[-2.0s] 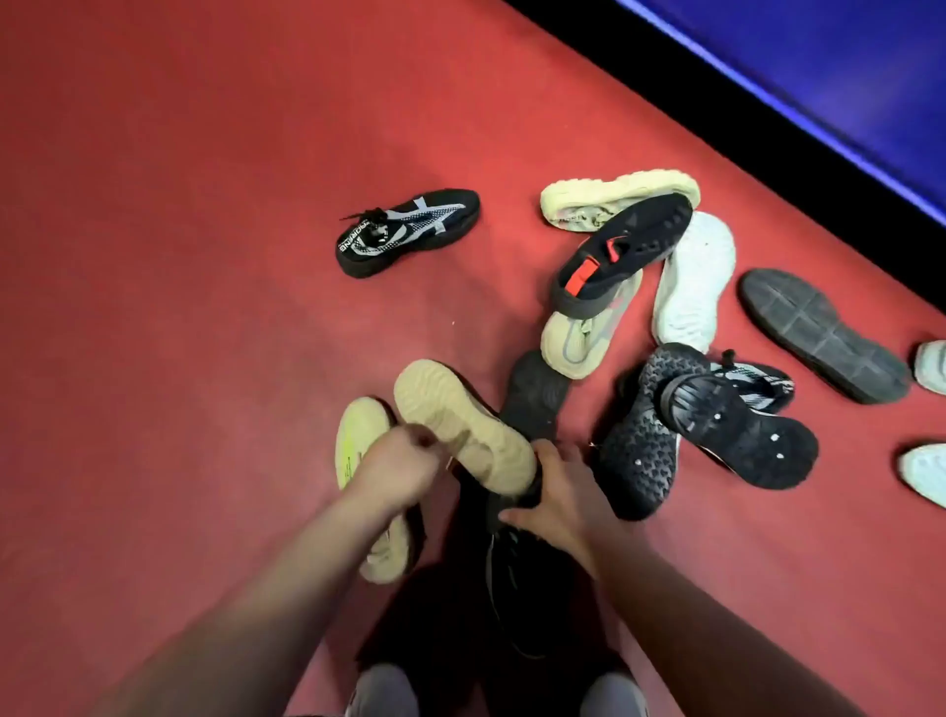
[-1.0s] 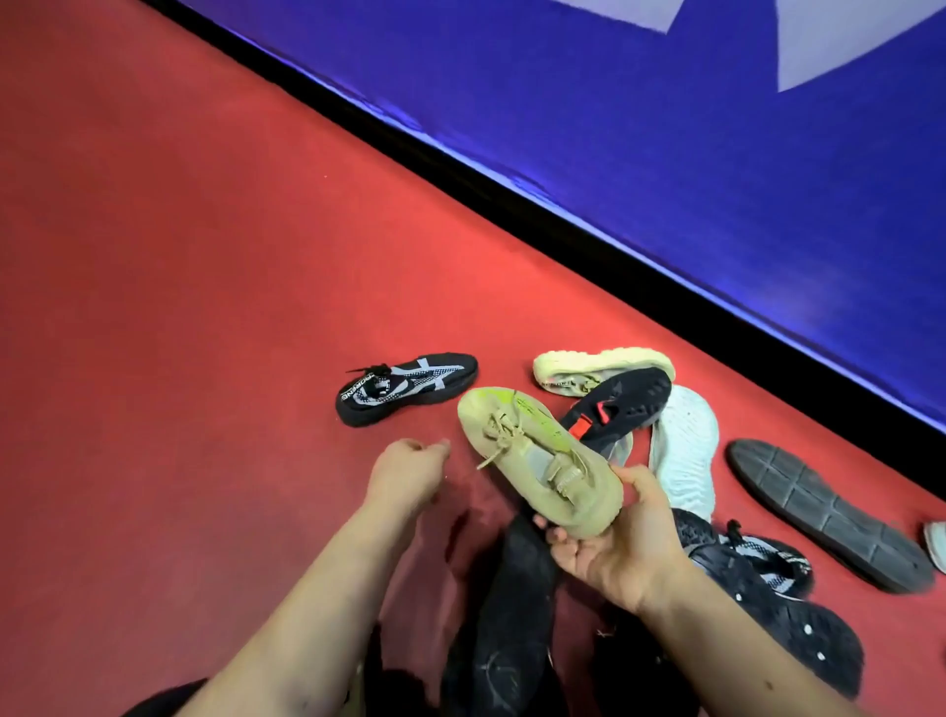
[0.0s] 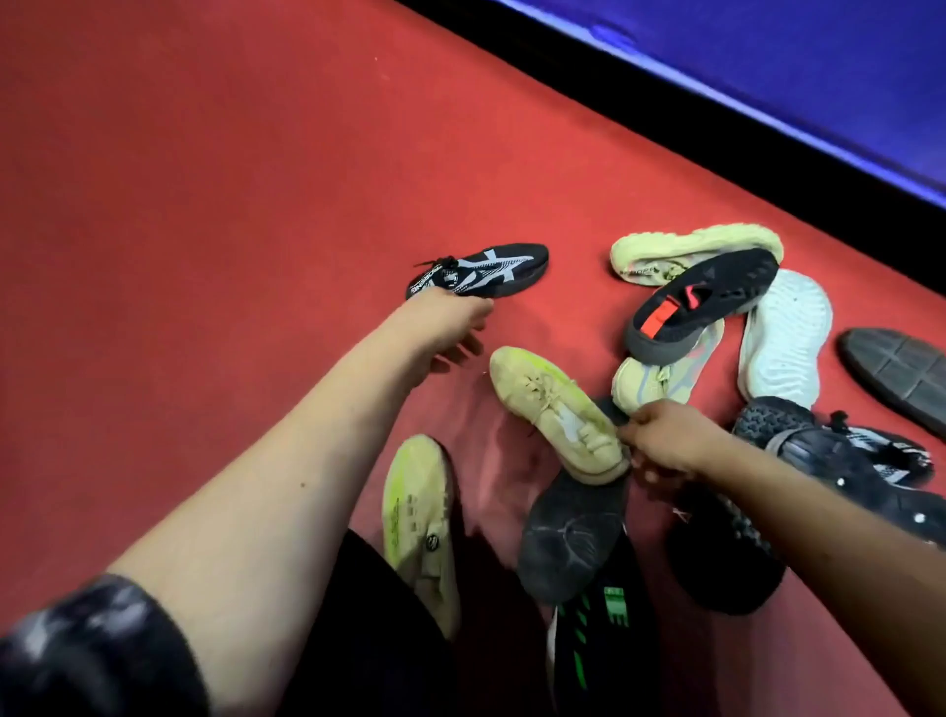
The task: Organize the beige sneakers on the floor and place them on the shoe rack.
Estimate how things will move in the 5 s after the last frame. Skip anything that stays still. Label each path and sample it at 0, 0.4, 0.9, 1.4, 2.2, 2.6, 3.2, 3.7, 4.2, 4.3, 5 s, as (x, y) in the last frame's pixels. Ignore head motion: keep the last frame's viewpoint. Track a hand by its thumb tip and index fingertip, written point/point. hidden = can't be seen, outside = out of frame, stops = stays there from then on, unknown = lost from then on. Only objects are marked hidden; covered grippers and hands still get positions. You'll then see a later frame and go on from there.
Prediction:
beige sneaker with lime stripe and loose laces: (559, 414) (555, 418) (555, 418) (554, 419) (551, 430) (550, 428) (561, 422) (579, 447) (562, 450) (569, 451) (575, 430)
beige sneaker with lime stripe and round badge: (421, 529) (411, 528) (422, 540) (449, 494) stops
left hand: (490, 302)/(487, 327) (405, 484)/(388, 495) (388, 551)/(392, 532) (508, 423)/(490, 438) (503, 429)/(511, 432) (516, 423)/(516, 429) (524, 401)/(519, 413) (547, 409)/(539, 419) (558, 407)/(557, 416) (562, 407)/(562, 417) (543, 416)/(547, 414)
right hand: (621, 430)/(634, 456) (445, 522)/(462, 536) (464, 542)/(462, 547) (579, 405)/(611, 408) (600, 423)/(597, 427) (577, 418)/(593, 427) (588, 406)/(595, 413) (579, 425)/(574, 419) (579, 426)/(591, 413) (583, 424)/(593, 411) (593, 422)/(633, 407)

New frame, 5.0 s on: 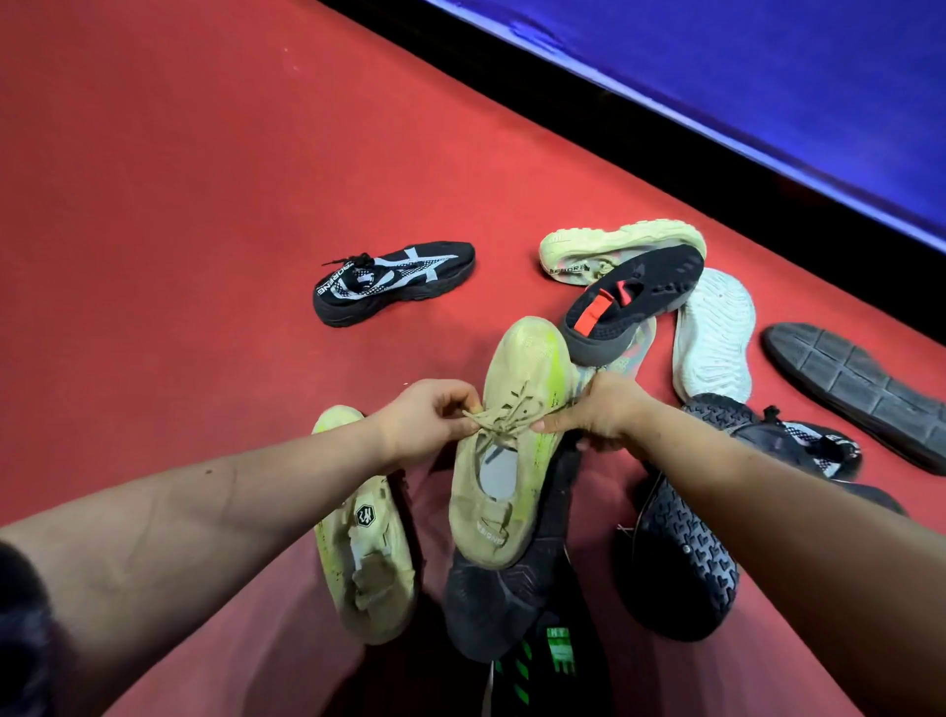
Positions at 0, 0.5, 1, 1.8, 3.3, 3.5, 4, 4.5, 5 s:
beige sneaker with lime stripe and loose laces: (510, 439) (511, 433) (514, 433) (468, 472) (460, 476) stops
chunky beige sneaker with grey and pink panels: (628, 352) (628, 352) (628, 352) (628, 352) (591, 330) (595, 310) (620, 321) (830, 269) (919, 287)
chunky beige sneaker with grey and pink panels: (619, 248) (619, 248) (619, 248) (619, 248) (619, 248) (619, 248) (619, 248) (619, 248) (643, 249)
black sneaker with red tabs: (633, 302) (633, 302) (633, 302) (633, 302) (574, 320) (574, 329) stops
left hand: (473, 425)/(477, 422) (513, 420)/(473, 409) (495, 411)/(476, 410) (447, 409)/(425, 426) (469, 359)/(467, 365) (444, 327)/(447, 334) (468, 283)/(490, 282) (540, 258)/(543, 253) (590, 257)/(594, 216)
right hand: (530, 429)/(573, 409) (540, 428)/(541, 418) (537, 424)/(537, 411) (584, 430)/(598, 443) (606, 354)/(589, 302) (590, 374)/(574, 312) (594, 358)/(588, 364) (768, 317)/(792, 320) (816, 345)/(834, 348)

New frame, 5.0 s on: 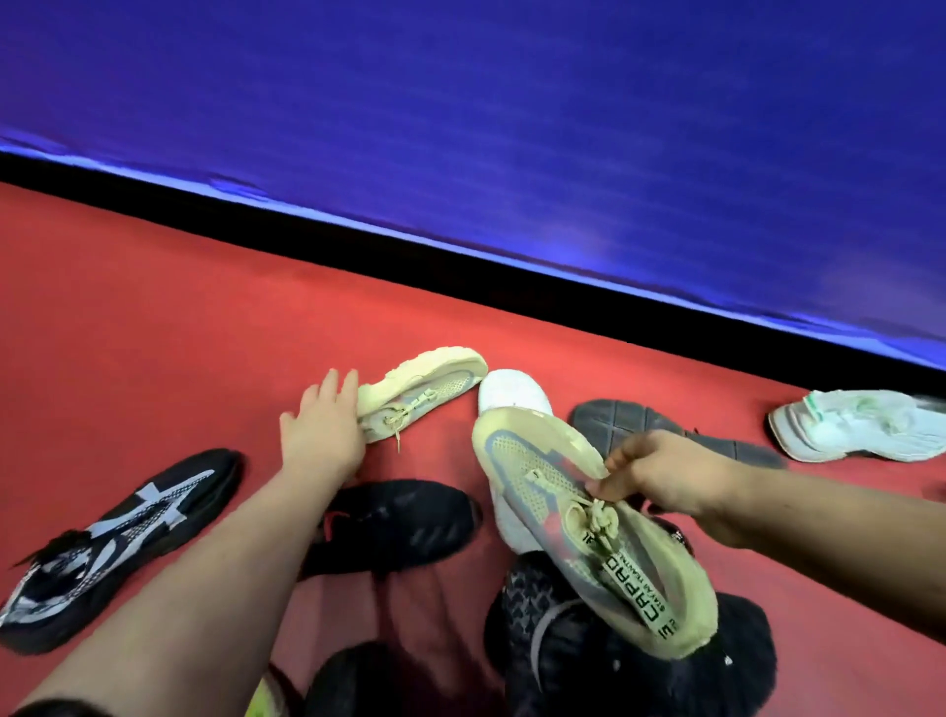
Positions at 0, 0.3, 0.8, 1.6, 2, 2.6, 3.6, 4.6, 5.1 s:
chunky beige sneaker with grey and pink panels: (591, 529) (626, 450) hidden hidden hidden hidden hidden hidden hidden
chunky beige sneaker with grey and pink panels: (414, 393) (427, 393) (565, 382) hidden hidden hidden hidden hidden outside
left hand: (360, 423)/(351, 374) (372, 412)/(368, 408) (491, 505)/(417, 545) unknown
right hand: (583, 495)/(600, 489) (593, 463)/(613, 461) outside unknown

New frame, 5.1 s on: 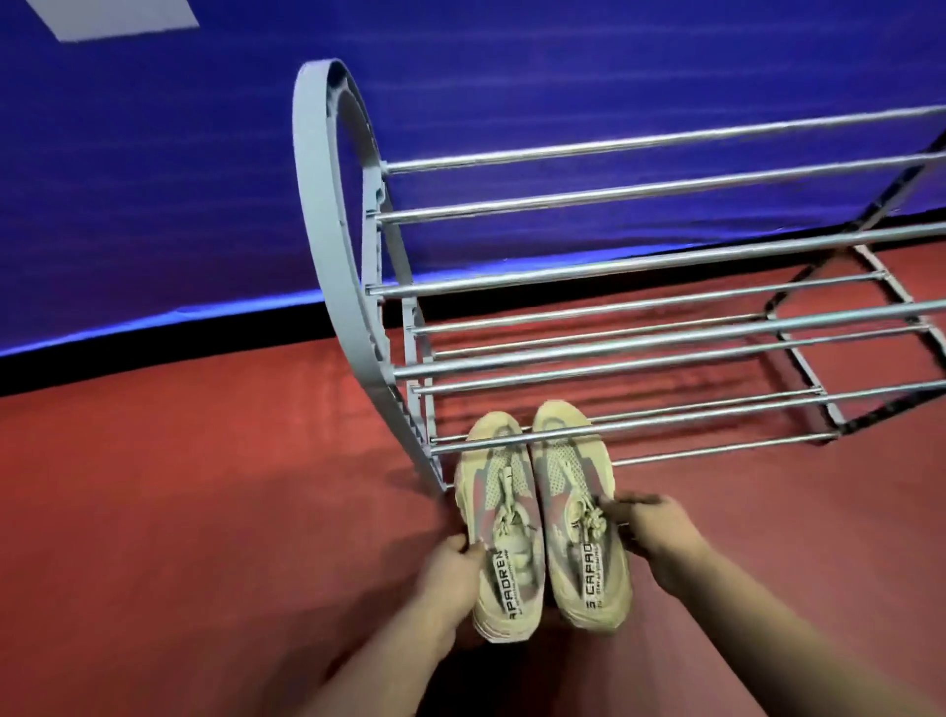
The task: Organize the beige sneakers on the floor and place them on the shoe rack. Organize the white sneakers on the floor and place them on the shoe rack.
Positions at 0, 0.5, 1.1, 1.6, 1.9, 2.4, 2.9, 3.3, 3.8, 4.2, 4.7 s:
chunky beige sneaker with grey and pink panels: (579, 514) (539, 430) (538, 417) (527, 417) (526, 411) (522, 412) (506, 378) (506, 378) (506, 378) (506, 378) hidden
chunky beige sneaker with grey and pink panels: (500, 526) (473, 441) (474, 421) (463, 422) (462, 416) (463, 413) (455, 387) (455, 387) (455, 387) (455, 387) hidden
left hand: (483, 544)/(479, 537) (481, 518)/(468, 519) (473, 479)/(475, 473) (467, 480)/(465, 475) (463, 475)/(469, 477) (465, 481)/(470, 477) (400, 631)/(407, 644) unknown
right hand: (590, 506)/(601, 523) (576, 479)/(587, 502) (557, 467)/(553, 477) (546, 463)/(542, 479) (548, 460)/(541, 477) (535, 473)/(533, 495) (536, 590)/(546, 616) outside unknown

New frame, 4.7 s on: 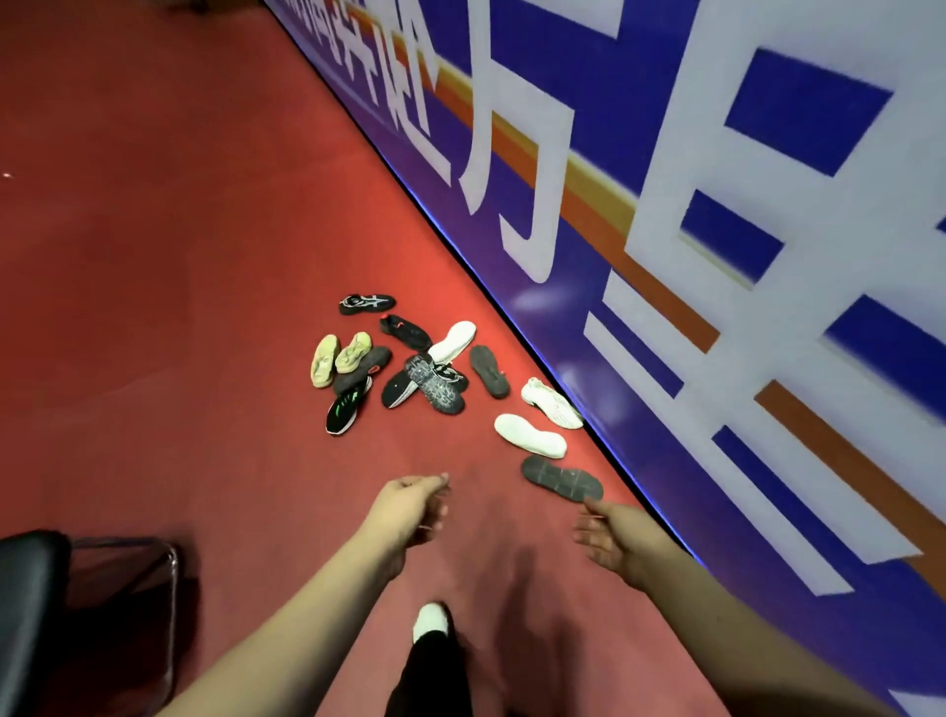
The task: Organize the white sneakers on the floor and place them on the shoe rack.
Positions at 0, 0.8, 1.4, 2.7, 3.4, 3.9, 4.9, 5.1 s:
white sneaker with black heel lettering: (529, 436) (529, 436) (529, 436) (508, 413) (509, 426) (506, 417) (493, 406) (490, 407)
left hand: (450, 476)/(452, 491) (416, 296)/(415, 301) (448, 315)/(444, 316) (488, 372)/(484, 374) (484, 386)/(480, 388) (483, 397)/(475, 397) (475, 380)/(481, 383) (461, 363)/(458, 365)
right hand: (584, 502)/(582, 512) (520, 348)/(514, 358) (512, 347)/(508, 352) (498, 410)/(507, 409) (512, 429)/(512, 433) (507, 423)/(512, 424) (496, 409)/(502, 411) (502, 397)/(505, 400)

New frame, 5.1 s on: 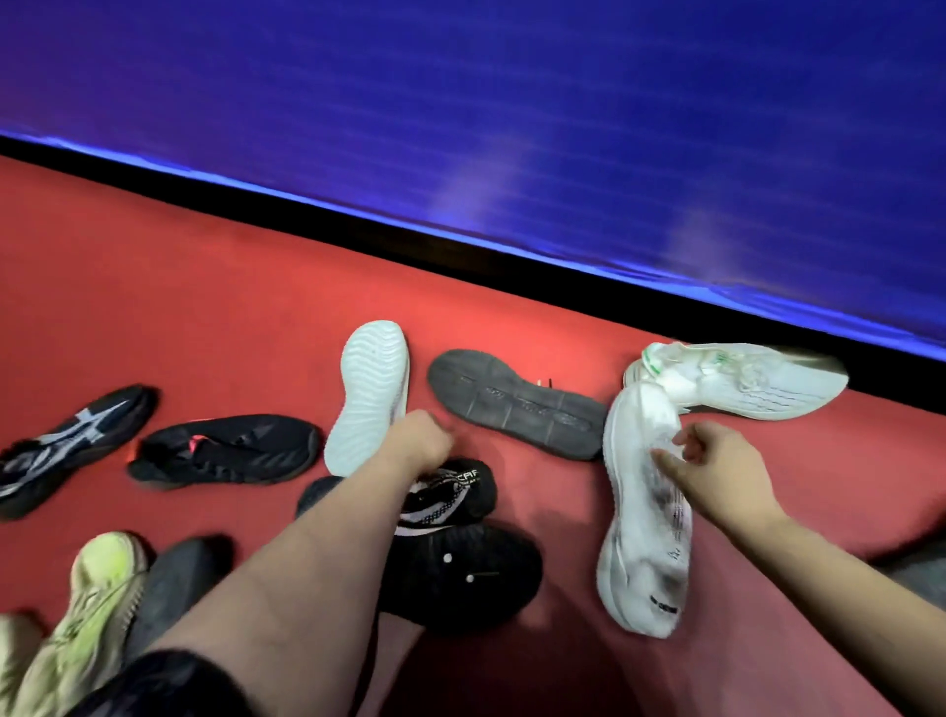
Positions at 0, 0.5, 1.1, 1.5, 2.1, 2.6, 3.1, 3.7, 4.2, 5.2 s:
white sneaker with black heel lettering: (368, 396) (372, 390) (488, 368) (511, 403) (520, 429) (537, 426) (528, 425) (530, 421) (530, 421) (519, 423)
left hand: (448, 433)/(440, 442) (388, 456)/(350, 418) (416, 384)/(461, 413) (445, 433)/(436, 446) (493, 413)/(476, 421) (523, 444)/(506, 427) (526, 405)/(497, 393) (629, 525)/(608, 482) (590, 504)/(587, 500) (494, 421)/(461, 421)
right hand: (655, 454)/(675, 457) (561, 477)/(579, 477) (589, 466)/(607, 481) (676, 466)/(682, 489) (696, 524)/(690, 534) (674, 539)/(688, 532) (653, 540)/(663, 532) (658, 545)/(676, 538) (664, 541)/(681, 538) (665, 539)/(663, 521)

